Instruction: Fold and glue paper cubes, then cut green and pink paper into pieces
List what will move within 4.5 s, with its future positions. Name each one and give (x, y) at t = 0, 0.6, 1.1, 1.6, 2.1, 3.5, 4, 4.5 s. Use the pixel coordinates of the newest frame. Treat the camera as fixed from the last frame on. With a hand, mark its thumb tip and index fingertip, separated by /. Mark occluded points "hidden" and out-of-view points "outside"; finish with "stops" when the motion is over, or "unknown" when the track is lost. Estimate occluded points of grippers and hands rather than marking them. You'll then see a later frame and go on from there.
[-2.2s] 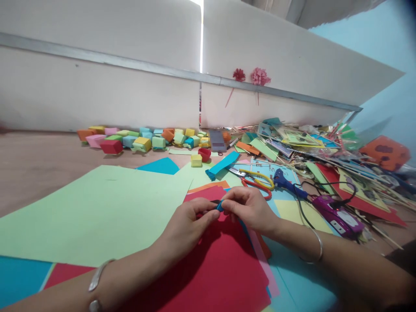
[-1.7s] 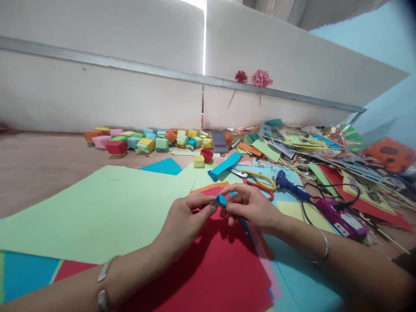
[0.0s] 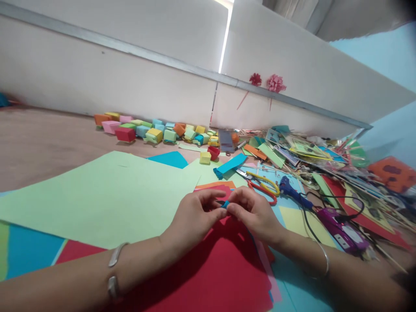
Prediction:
small folded blue paper piece: (226, 205) (229, 213) (225, 199) (247, 235) (218, 184) (228, 205) stops
blue hot glue gun: (292, 192) (292, 192) (292, 192) (292, 192) (292, 192) (292, 192) (289, 189) (369, 129)
slim craft knife: hidden hidden (234, 202) (251, 212) (267, 221) stops
left hand: (229, 210)/(226, 200) (233, 217)/(223, 201) (233, 207)/(217, 199) (253, 249)/(234, 243) (226, 191)/(212, 184) (229, 209)/(224, 207) (236, 208)/(223, 210) (236, 207)/(222, 209)
right hand: (228, 205)/(228, 204) (231, 209)/(236, 215) (253, 211)/(246, 204) (272, 236)/(257, 216) unknown

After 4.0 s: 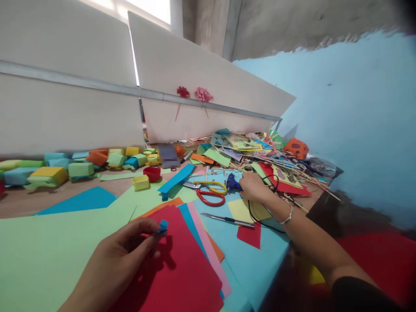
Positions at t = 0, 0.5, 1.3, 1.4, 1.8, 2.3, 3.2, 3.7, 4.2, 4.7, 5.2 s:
small folded blue paper piece: (163, 227) (164, 227) (148, 214) (146, 211) (150, 211) (144, 211) (151, 213) (152, 216) (150, 215) (151, 216) (173, 228)
blue hot glue gun: (234, 184) (260, 126) (195, 174) (203, 182) (199, 198) (197, 203) (191, 219) (191, 222) (191, 221) (191, 223) (198, 200)
left hand: (168, 229)/(161, 236) (168, 228)/(162, 234) (145, 221)/(140, 229) (145, 220)/(138, 226) (146, 221)/(137, 230) (148, 214)/(139, 221) (150, 217)/(140, 227) (145, 223)/(143, 230) (140, 228)/(138, 233) (139, 228)/(135, 236) (158, 242)/(155, 253)
right hand: (237, 190)/(238, 183) (262, 138)/(256, 142) (185, 195)/(188, 192) (190, 201)/(189, 195) (189, 210)/(198, 211) (190, 213)/(197, 211) (188, 220)/(204, 221) (193, 218)/(205, 220) (190, 215)/(204, 217) (188, 220)/(204, 219) (169, 248)/(177, 219)

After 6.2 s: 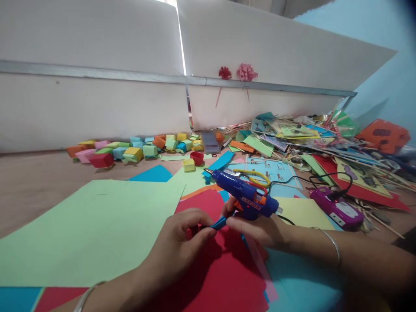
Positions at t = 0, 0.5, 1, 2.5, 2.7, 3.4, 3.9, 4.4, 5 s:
small folded blue paper piece: (219, 224) (218, 223) (206, 206) (204, 203) (204, 202) (215, 217) (221, 228) (220, 237) (217, 221)
blue hot glue gun: (244, 193) (243, 195) (245, 189) (242, 209) (242, 209) (242, 202) (238, 205) (233, 206) (252, 173)
left hand: (214, 227)/(211, 240) (211, 227)/(215, 233) (208, 212)/(202, 216) (197, 209)/(200, 214) (196, 208)/(199, 213) (207, 221)/(211, 220) (210, 232)/(214, 234) (220, 237)/(219, 248) (221, 227)/(218, 239)
right hand: (225, 223)/(227, 213) (221, 227)/(226, 216) (236, 202)/(240, 198) (242, 213)/(254, 215) (242, 214)/(254, 216) (225, 235)/(230, 213) (223, 234)/(230, 223) (223, 234)/(230, 228) (242, 189)/(249, 186)

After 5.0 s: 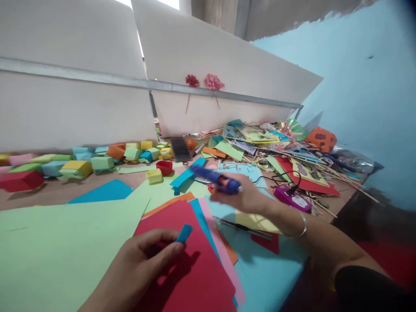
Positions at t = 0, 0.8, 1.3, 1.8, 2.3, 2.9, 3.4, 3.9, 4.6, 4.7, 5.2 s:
small folded blue paper piece: (185, 234) (182, 232) (182, 236) (183, 234) (183, 240) (175, 229) (177, 237) (181, 239) (179, 242) (176, 244) (176, 244)
blue hot glue gun: (218, 179) (235, 181) (244, 181) stops
left hand: (188, 240)/(186, 253) (174, 241)/(177, 243) (180, 239)/(180, 253) (181, 229)/(178, 254) (177, 242)/(178, 253) (179, 229)/(176, 239) (183, 240)/(180, 246) (184, 240)/(184, 248) (179, 245)/(178, 251) (175, 247)/(174, 250) (173, 246)/(178, 248)
right hand: (211, 196)/(218, 192) (216, 197)/(210, 191) (178, 250)/(175, 237) (176, 252)/(175, 232) (180, 245)/(192, 245) (179, 227)/(189, 228) (184, 235)/(185, 230) (189, 235)/(188, 233) (187, 233)/(186, 243) (185, 236)/(183, 246) (184, 248)/(168, 243)

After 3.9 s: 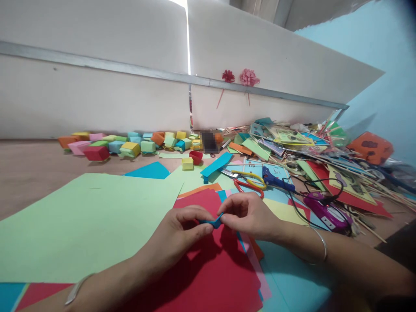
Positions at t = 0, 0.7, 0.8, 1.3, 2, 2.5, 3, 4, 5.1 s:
small folded blue paper piece: (214, 223) (212, 225) (209, 227) (210, 226) (214, 236) (210, 212) (214, 218) (214, 227) (218, 240)
left hand: (220, 225)/(216, 232) (212, 228)/(209, 234) (208, 229)/(207, 231) (206, 228)/(210, 231) (213, 237)/(216, 245) (216, 219)/(211, 220) (211, 223)/(209, 225) (214, 229)/(212, 228) (218, 240)/(204, 234)
right hand: (221, 221)/(219, 219) (220, 220)/(218, 228) (218, 221)/(216, 230) (218, 232)/(206, 223) (225, 237)/(228, 249) (220, 218)/(223, 228) (214, 228)/(223, 236) (221, 221)/(226, 235) (217, 252)/(222, 246)

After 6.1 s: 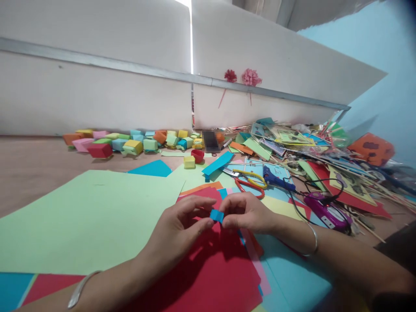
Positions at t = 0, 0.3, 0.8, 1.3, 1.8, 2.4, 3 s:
small folded blue paper piece: (216, 216) (216, 214) (216, 216) (217, 236) (218, 236) (213, 237) (213, 237)
left hand: (215, 219)/(217, 211) (211, 216)/(213, 214) (215, 222)/(218, 211) (207, 228)/(211, 232) (213, 233)/(220, 231) (206, 235)/(212, 240) (204, 230)/(212, 226)
right hand: (219, 224)/(219, 218) (217, 211)/(223, 214) (216, 217)/(224, 220) (219, 225)/(226, 227) (227, 220)/(226, 227) (224, 233)/(216, 235) (226, 226)/(220, 229)

